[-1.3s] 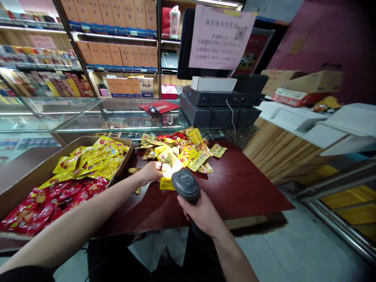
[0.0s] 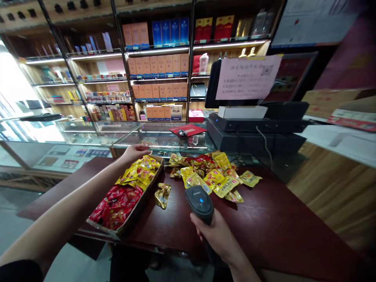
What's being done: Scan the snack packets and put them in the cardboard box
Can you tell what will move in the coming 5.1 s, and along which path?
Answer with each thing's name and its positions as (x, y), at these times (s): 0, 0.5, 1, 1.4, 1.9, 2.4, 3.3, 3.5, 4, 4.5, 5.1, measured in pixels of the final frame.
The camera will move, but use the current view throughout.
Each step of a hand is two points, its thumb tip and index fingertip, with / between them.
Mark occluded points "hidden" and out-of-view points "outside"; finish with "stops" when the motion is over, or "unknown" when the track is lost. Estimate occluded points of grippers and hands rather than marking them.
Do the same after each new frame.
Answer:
black handheld barcode scanner: (201, 207) (231, 216) (236, 219) (233, 220) (228, 219) (228, 217) (196, 208) (196, 208) (195, 205) (192, 199) (238, 216)
yellow snack packet: hidden hidden hidden hidden (191, 182) (194, 179) (184, 173) (184, 173) (167, 157) (143, 161) hidden
pale gold snack packet: (197, 184) (197, 184) (197, 184) (201, 196) (178, 200) stops
left hand: (153, 152)/(150, 150) (197, 176)/(194, 172) (199, 188)/(207, 184) (197, 194)/(203, 188) (188, 186)/(180, 187) (197, 184)/(192, 180) (188, 175)/(186, 175) (188, 175)/(186, 176) (172, 159)/(169, 159) (153, 144)/(149, 143) (220, 184)/(217, 175)
right hand: (190, 214)/(195, 212) (218, 220)/(223, 221) (225, 222)/(229, 226) (222, 223)/(226, 226) (216, 222)/(222, 225) (217, 220)/(220, 221) (187, 214)/(191, 214) (187, 214)/(192, 214) (184, 210)/(190, 209) (182, 206)/(187, 206) (228, 217)/(231, 220)

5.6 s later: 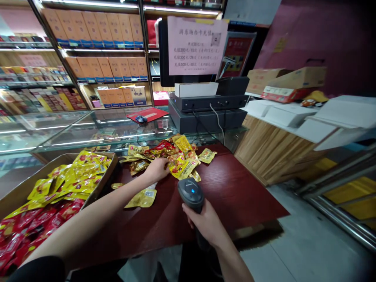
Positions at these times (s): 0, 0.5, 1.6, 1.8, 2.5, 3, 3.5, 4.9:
black handheld barcode scanner: (192, 197) (170, 197) (165, 198) (165, 197) (142, 199) (177, 196) (205, 198) (179, 196)
yellow snack packet: (176, 166) (149, 176) (152, 176) (145, 166) (62, 182) stops
yellow snack packet: hidden hidden hidden hidden hidden hidden (183, 164) (162, 174)
left hand: (169, 170)/(172, 166) (149, 176)/(151, 174) (151, 179)/(153, 172) (144, 169)/(145, 164) (62, 152)/(61, 148) (151, 162)/(149, 157) (185, 171)/(182, 161) (163, 178)/(166, 175)
right hand: (183, 204)/(188, 205) (159, 206)/(165, 205) (153, 206)/(161, 204) (152, 207)/(161, 205) (128, 212)/(139, 207) (165, 204)/(172, 201) (195, 204)/(200, 207) (168, 204)/(176, 204)

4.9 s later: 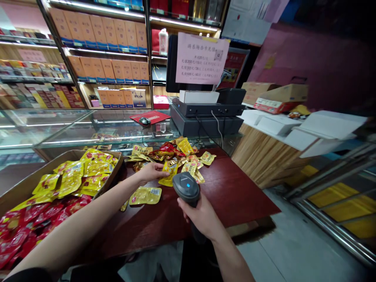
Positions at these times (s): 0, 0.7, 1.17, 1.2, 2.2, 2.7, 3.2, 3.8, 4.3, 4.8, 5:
black handheld barcode scanner: (188, 192) (185, 191) (146, 195) (144, 195) (216, 163) (218, 160) (202, 182) (184, 207) (184, 210) (185, 211) (179, 207)
yellow snack packet: (169, 172) (154, 161) (73, 158) (72, 158) hidden hidden hidden hidden hidden hidden hidden
yellow snack packet: (185, 146) (185, 146) (185, 146) (185, 146) (194, 147) (191, 150) (166, 168) (161, 184) (161, 185) (162, 183) (147, 180)
left hand: (171, 176)/(172, 174) (159, 162)/(159, 159) (80, 155)/(84, 154) (77, 155)/(81, 153) (195, 146)/(198, 144) (187, 151)/(187, 153) (169, 177)/(171, 175) (164, 194)/(163, 187) (165, 196)/(165, 188) (164, 195)/(165, 188) (149, 188)/(149, 182)
right hand: (178, 198)/(184, 200) (174, 200)/(180, 198) (132, 209)/(142, 203) (130, 210)/(140, 203) (207, 165)/(210, 168) (210, 162)/(212, 168) (192, 186)/(196, 190) (173, 217)/(178, 217) (173, 222)/(179, 219) (173, 222)/(179, 219) (166, 220)/(174, 216)

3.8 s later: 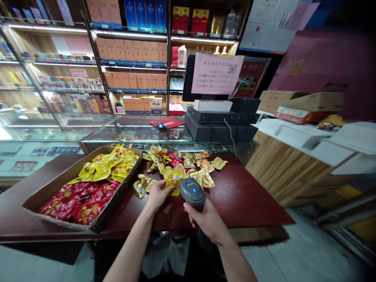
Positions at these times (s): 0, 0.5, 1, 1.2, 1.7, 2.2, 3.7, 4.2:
black handheld barcode scanner: (193, 197) (194, 199) (195, 199) (189, 195) (171, 177) (185, 169) (191, 177) (189, 178)
yellow snack packet: (174, 180) (174, 182) (175, 179) (162, 175) (107, 141) hidden hidden hidden
left hand: (177, 186)/(176, 182) (177, 188)/(178, 182) (177, 187)/(177, 182) (166, 179)/(165, 175) (110, 144)/(108, 141) (153, 147)/(153, 145) (170, 174)/(168, 171) (177, 174)/(176, 174)
right hand: (184, 202)/(188, 205) (184, 206)/(189, 207) (184, 206)/(189, 207) (179, 203)/(185, 203) (159, 184)/(167, 185) (176, 173)/(181, 175) (182, 182)/(186, 182) (180, 182)/(183, 184)

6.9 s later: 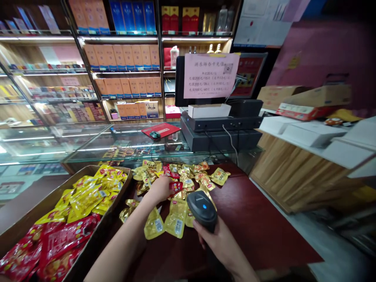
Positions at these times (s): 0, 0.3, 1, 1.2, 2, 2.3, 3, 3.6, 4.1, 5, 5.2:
black handheld barcode scanner: (203, 213) (174, 208) (142, 210) (143, 209) (131, 213) (134, 212) (184, 198) (191, 198) (173, 210) (150, 234) (149, 229)
red snack packet: (175, 188) (153, 192) (131, 198) (132, 197) (52, 227) (36, 238) hidden hidden hidden hidden hidden
yellow snack packet: hidden hidden hidden hidden hidden hidden hidden hidden (147, 184) (139, 193) (138, 192)
left hand: (172, 190)/(172, 188) (155, 192)/(155, 189) (134, 199)/(134, 198) (134, 198)/(135, 196) (50, 229)/(56, 220) (48, 220)/(45, 214) (157, 171)/(163, 169) (163, 181)/(166, 178) (148, 184)/(148, 186) (141, 193)/(137, 196) (140, 193)/(133, 198)
right hand: (193, 219)/(198, 222) (161, 219)/(167, 221) (127, 219)/(135, 222) (129, 218)/(137, 220) (115, 227)/(128, 228) (119, 227)/(131, 227) (173, 204)/(178, 207) (180, 202)/(185, 206) (160, 218)/(167, 219) (136, 249)/(144, 244) unknown

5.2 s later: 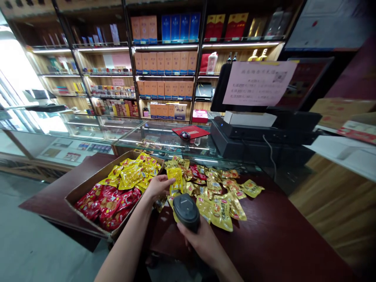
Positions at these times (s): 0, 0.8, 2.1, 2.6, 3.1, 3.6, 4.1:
black handheld barcode scanner: (185, 212) (182, 196) (234, 209) (216, 212) (187, 220) (186, 224) (189, 221)
yellow snack packet: (175, 179) (131, 152) hidden hidden hidden hidden hidden
red snack packet: (196, 172) (196, 172) (197, 171) (190, 172) (175, 182) stops
left hand: (178, 180)/(170, 184) (136, 150)/(131, 154) (196, 172)/(191, 163) (189, 176)/(186, 172) (177, 183)/(170, 180) stops

